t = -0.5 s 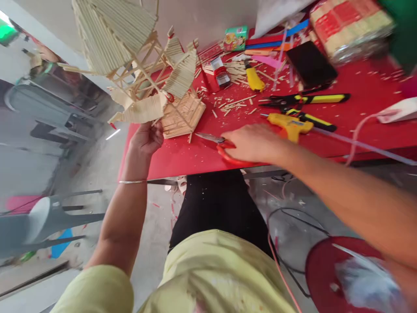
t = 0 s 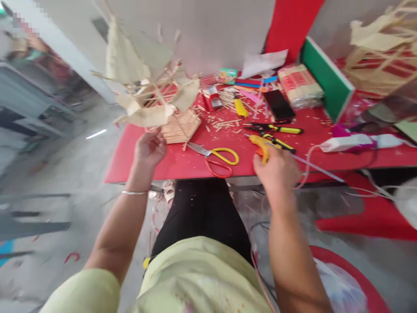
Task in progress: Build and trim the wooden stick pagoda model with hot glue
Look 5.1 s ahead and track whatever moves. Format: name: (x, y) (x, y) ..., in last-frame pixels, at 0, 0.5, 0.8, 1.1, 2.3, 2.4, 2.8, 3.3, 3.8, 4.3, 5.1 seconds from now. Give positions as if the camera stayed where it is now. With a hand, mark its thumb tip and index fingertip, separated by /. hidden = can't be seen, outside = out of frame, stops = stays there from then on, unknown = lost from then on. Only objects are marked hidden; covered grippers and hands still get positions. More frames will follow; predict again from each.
yellow hot glue gun: (261, 145) (226, 137) (203, 132) (197, 124) (189, 127) (188, 127) (187, 129) (185, 130) (185, 130) (181, 131) (180, 134)
left hand: (155, 133)/(156, 128) (160, 126)/(160, 126) (159, 126)/(161, 128) (160, 125)/(162, 129) (154, 125)/(157, 129) (154, 125)/(157, 130) (156, 125)/(155, 131) (150, 129)/(160, 130) (155, 125)/(157, 131) stops

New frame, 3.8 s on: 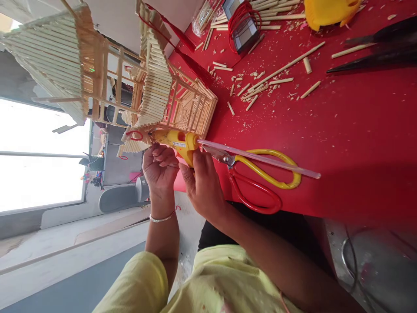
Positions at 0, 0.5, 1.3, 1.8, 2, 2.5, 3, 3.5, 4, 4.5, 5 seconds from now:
yellow hot glue gun: (180, 142) (178, 144) (177, 149) stops
right hand: (184, 164)/(186, 145) (176, 157)/(184, 148) (176, 164)/(184, 154) (174, 166)/(180, 158) (175, 165)/(181, 158) (176, 165)/(181, 156) stops

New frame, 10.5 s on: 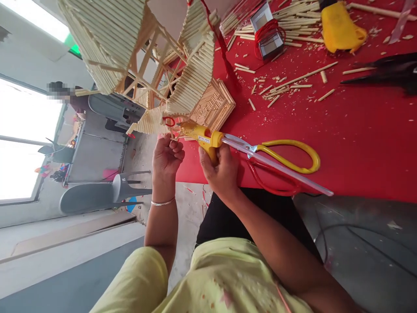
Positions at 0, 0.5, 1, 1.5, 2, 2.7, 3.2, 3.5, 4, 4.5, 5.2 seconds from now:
yellow hot glue gun: (204, 136) (205, 138) (206, 137) (207, 137) (200, 138) (191, 136) stops
left hand: (172, 133)/(169, 141) (174, 127)/(173, 131) (172, 122)/(173, 132) (174, 122)/(174, 131) (173, 120)/(174, 130) (169, 120)/(172, 130) (173, 123)/(172, 132) stops

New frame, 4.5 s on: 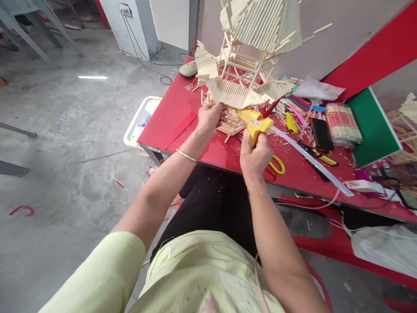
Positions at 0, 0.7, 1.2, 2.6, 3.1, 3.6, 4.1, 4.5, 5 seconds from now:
yellow hot glue gun: (254, 123) (255, 122) (255, 122) (251, 121) (258, 126) (255, 128) (256, 125) (256, 126) (262, 132)
right hand: (246, 132)/(251, 134) (247, 131)/(250, 134) (247, 130)/(249, 134) (243, 129)/(247, 132) (251, 133)/(248, 136) (249, 136)/(245, 140) (250, 133)/(247, 134) (251, 133)/(247, 134) (255, 138)/(251, 142)

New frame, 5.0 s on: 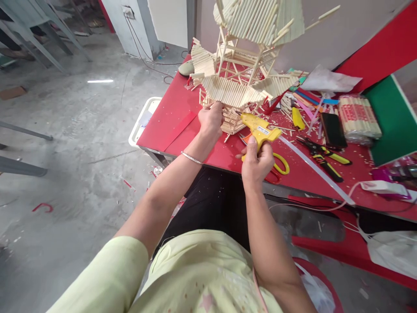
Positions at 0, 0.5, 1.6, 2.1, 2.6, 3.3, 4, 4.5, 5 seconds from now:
scissors with red and yellow handles: (276, 166) (276, 166) (281, 137) (283, 120) (285, 116) (284, 119) (274, 120) (272, 123) (269, 124)
yellow hot glue gun: (261, 130) (307, 154) stops
right hand: (253, 137)/(250, 141) (306, 157)/(299, 166) (263, 137)/(265, 147) (261, 124)/(271, 137) (258, 127)/(280, 132) (256, 127)/(281, 133) (255, 131)/(279, 133) (252, 132)/(257, 132) unknown

